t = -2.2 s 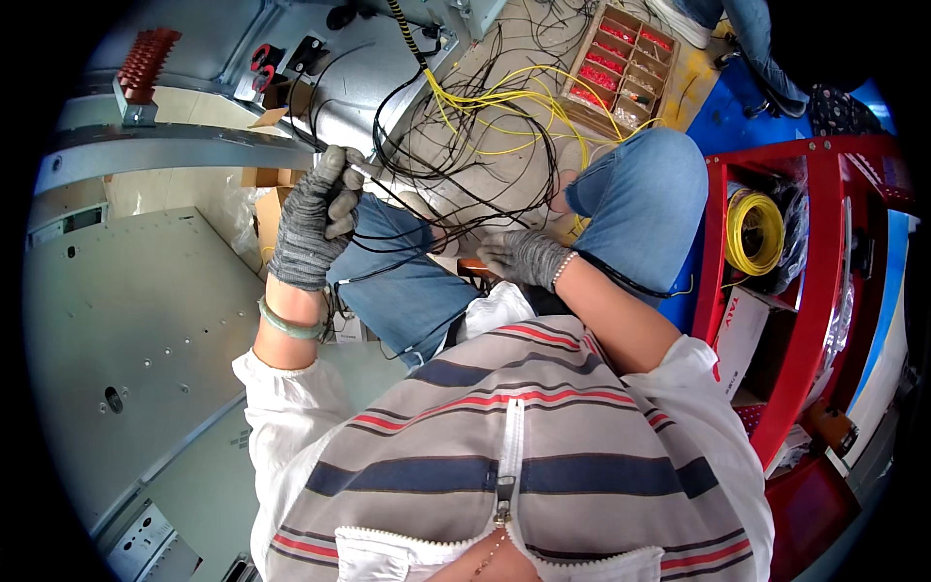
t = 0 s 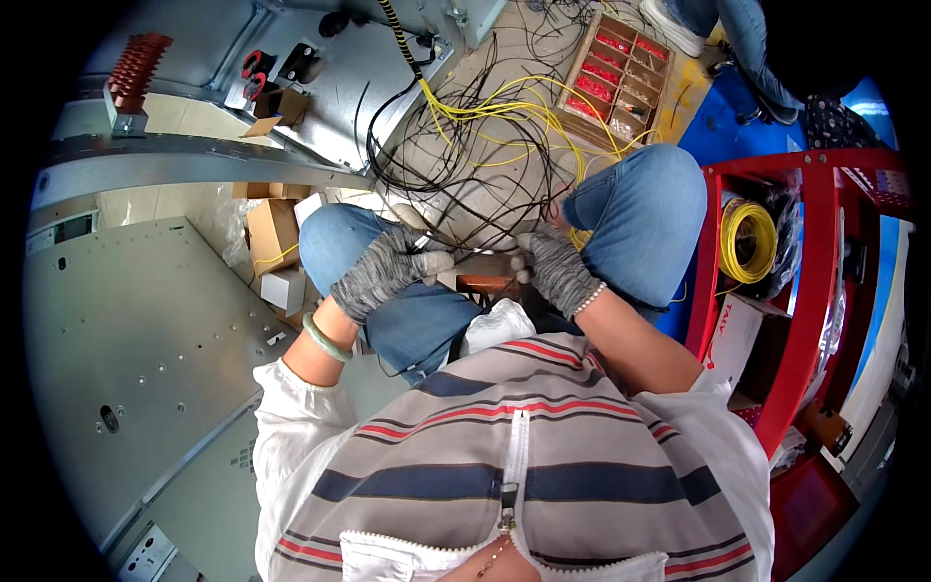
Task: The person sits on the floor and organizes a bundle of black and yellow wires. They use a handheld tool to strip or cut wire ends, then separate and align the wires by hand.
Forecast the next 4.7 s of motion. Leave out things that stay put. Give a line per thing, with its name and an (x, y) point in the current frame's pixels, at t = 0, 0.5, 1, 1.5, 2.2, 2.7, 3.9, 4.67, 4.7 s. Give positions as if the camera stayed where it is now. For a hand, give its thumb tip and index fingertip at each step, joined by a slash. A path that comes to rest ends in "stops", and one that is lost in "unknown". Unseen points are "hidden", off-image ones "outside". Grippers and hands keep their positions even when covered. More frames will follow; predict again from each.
bundle of black wires: (451, 233) (428, 204) (438, 204) (454, 200) (476, 227) (467, 211) (439, 207) (450, 139) (450, 138)
left hand: (445, 260)/(445, 261) (401, 215)/(396, 239) (419, 248)/(423, 246) (479, 211)/(488, 228) (508, 260)/(505, 256) (487, 227)/(494, 218) (452, 231)/(459, 221) (460, 141)/(471, 145) (464, 143)/(475, 146)
right hand: (521, 236)/(516, 236) (626, 221)/(617, 214) (688, 139)/(661, 138) (700, 133)/(660, 120) (695, 122)/(658, 111) (696, 131)/(666, 121) (695, 126)/(666, 121) (754, 51)/(744, 37) (752, 51)/(743, 40)

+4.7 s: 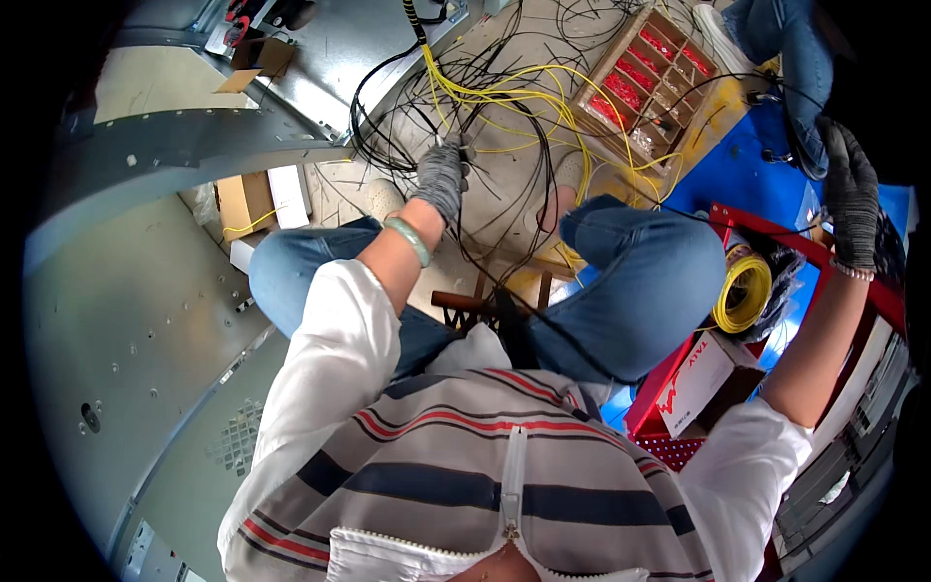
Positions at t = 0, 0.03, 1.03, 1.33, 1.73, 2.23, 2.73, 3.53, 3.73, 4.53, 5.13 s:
bundle of black wires: (444, 145) (444, 141) (447, 125) (453, 127) (443, 143) (358, 300) (320, 301) (370, 291) (368, 305) (301, 333) (339, 241)
left hand: (456, 137)/(469, 141) (460, 137)/(474, 141) (480, 117)/(484, 115) (501, 126)/(504, 129) (434, 147)/(450, 161) (225, 264)/(241, 314) (258, 258)/(305, 251) (416, 328)/(438, 301) (244, 247)/(309, 232) (274, 269)/(341, 264) (258, 200)/(287, 172)
right hand: (830, 145)/(825, 123) (826, 139)/(820, 120) (805, 199)/(802, 197) (816, 194)/(813, 182) (766, 149)/(766, 137) (470, 275)/(451, 234) outside/(479, 65) outside (465, 267)/(442, 196) unknown

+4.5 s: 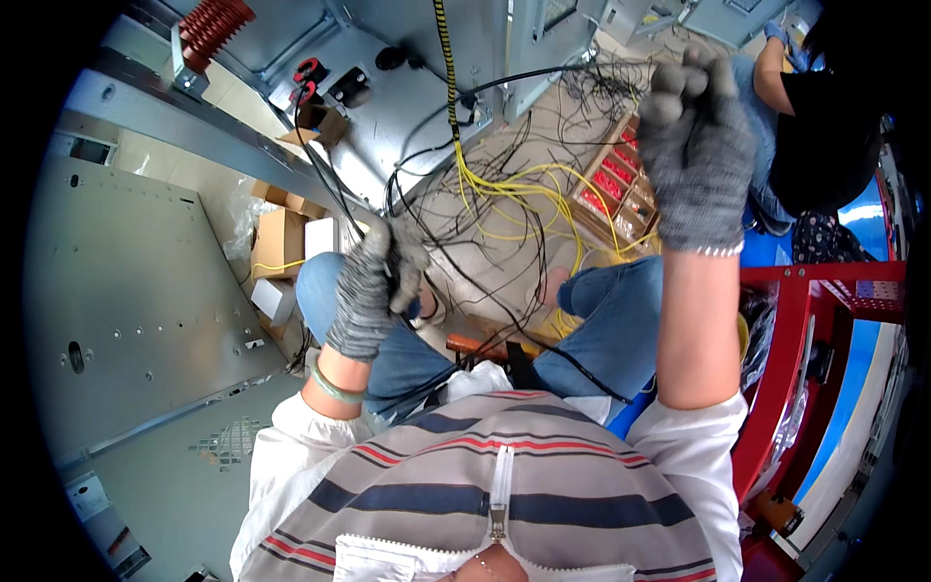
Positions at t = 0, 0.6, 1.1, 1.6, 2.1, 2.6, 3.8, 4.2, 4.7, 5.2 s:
bundle of black wires: (415, 233) (404, 243) (456, 252) (505, 275) (561, 234) (563, 225) (289, 321) (267, 299) (273, 333) (254, 268)
left hand: (374, 225)/(416, 242) (351, 198)/(380, 183) (487, 294)/(491, 302) (515, 310)/(526, 312) (513, 285)/(517, 294) (420, 272)/(423, 277) unknown
right hand: (728, 68)/(693, 57) (595, 274)/(584, 285) (558, 239)/(522, 234) (546, 193)/(498, 201) (679, 101)/(641, 128) (852, 160)/(846, 177) (466, 207)/(467, 157) (435, 190)/(423, 144) (444, 185)/(390, 156) (443, 176)/(439, 165)

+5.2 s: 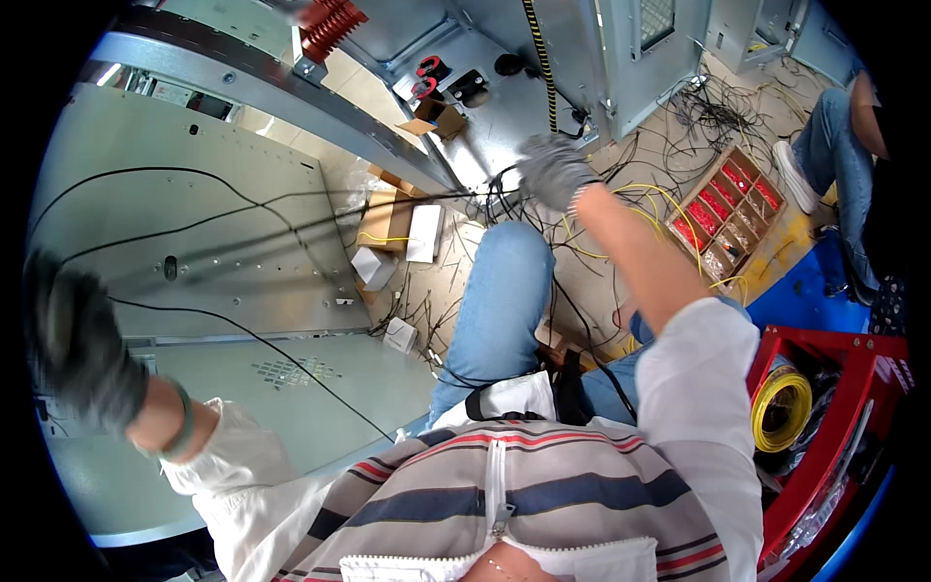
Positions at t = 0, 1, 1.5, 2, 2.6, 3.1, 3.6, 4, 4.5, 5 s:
bundle of black wires: (335, 226) (315, 238) (378, 175) (482, 144) (510, 241) (529, 266) (513, 248) (509, 266) (519, 265) (523, 263)
left hand: (54, 284)/(47, 274) (162, 170)/(159, 186) (136, 180)/(137, 190) (278, 243)/(271, 268) (502, 233)/(493, 216) (518, 279)/(517, 290) (487, 247)/(492, 259) (496, 291)/(501, 293) (509, 245)/(507, 254) (517, 260)/(520, 263)
right hand: (530, 181)/(529, 171) (556, 176)/(559, 108) (520, 183)/(524, 179) (518, 188)/(526, 186) (440, 296)/(443, 291) (446, 313)/(447, 304) (518, 281)/(527, 270) (511, 284)/(509, 287) (529, 273)/(524, 276) (526, 281)/(518, 294)

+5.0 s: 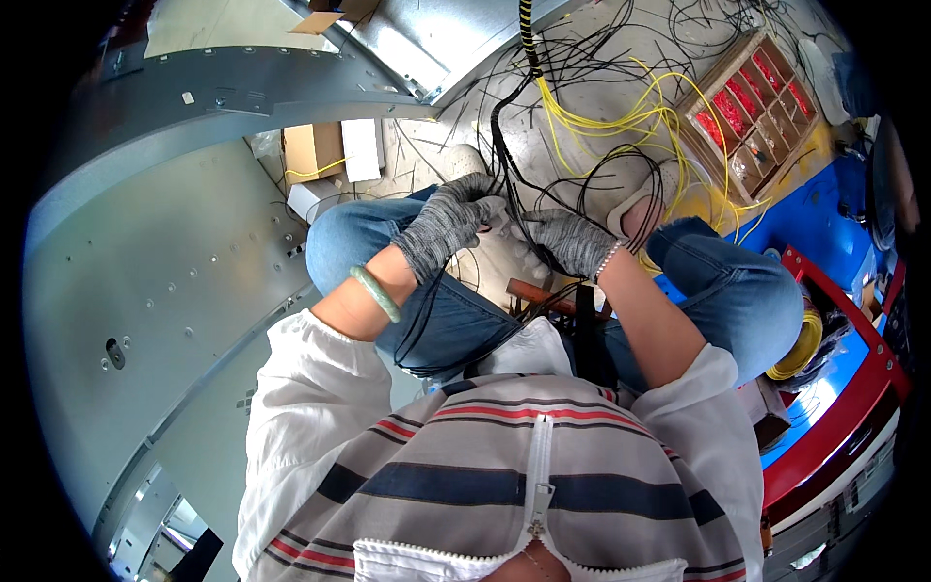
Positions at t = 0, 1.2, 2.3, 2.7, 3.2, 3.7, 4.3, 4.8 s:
left hand: (501, 198)/(504, 197) (506, 190)/(508, 195) (498, 185)/(491, 181) (507, 194)/(497, 186) (526, 194)/(500, 180) (517, 171)/(504, 157) (498, 144)/(495, 140) (482, 142)/(480, 142)
right hand: (518, 224)/(508, 236) (518, 169)/(519, 180) (525, 173)/(510, 176) (507, 180)/(505, 182) (515, 170)/(515, 172) (554, 226)/(557, 221) (731, 251)/(710, 254) unknown

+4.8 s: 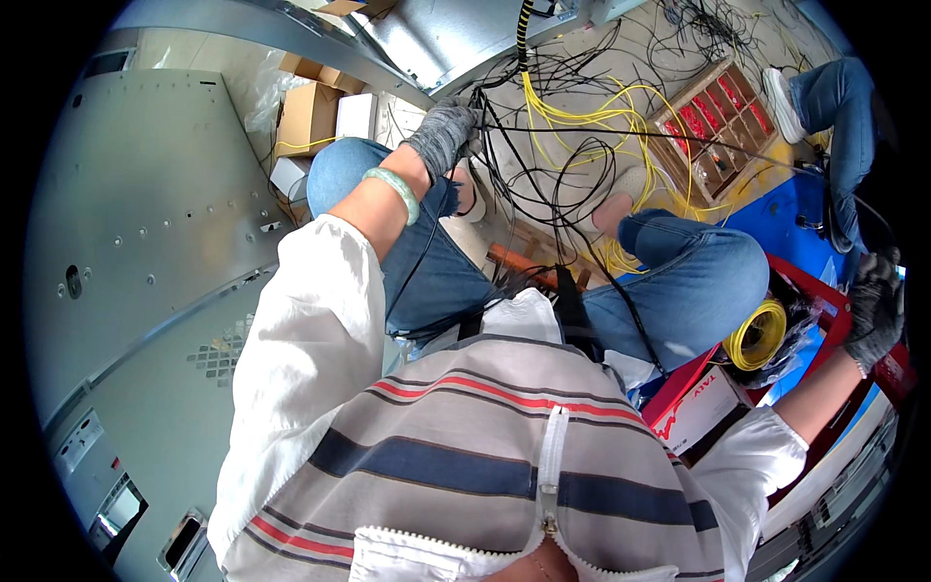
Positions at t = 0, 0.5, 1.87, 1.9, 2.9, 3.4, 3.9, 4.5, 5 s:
bundle of black wires: (509, 153) (500, 164) (516, 158) (516, 158) (517, 157) (515, 149) (508, 141) (514, 151) (570, 111)
left hand: (481, 114)/(479, 114) (473, 105)/(477, 112) (477, 102)/(479, 104) (477, 102)/(480, 103) (480, 104)/(485, 107) (478, 104)/(482, 108) (459, 76)/(463, 80) (482, 101)/(511, 104) (470, 94)/(486, 91)

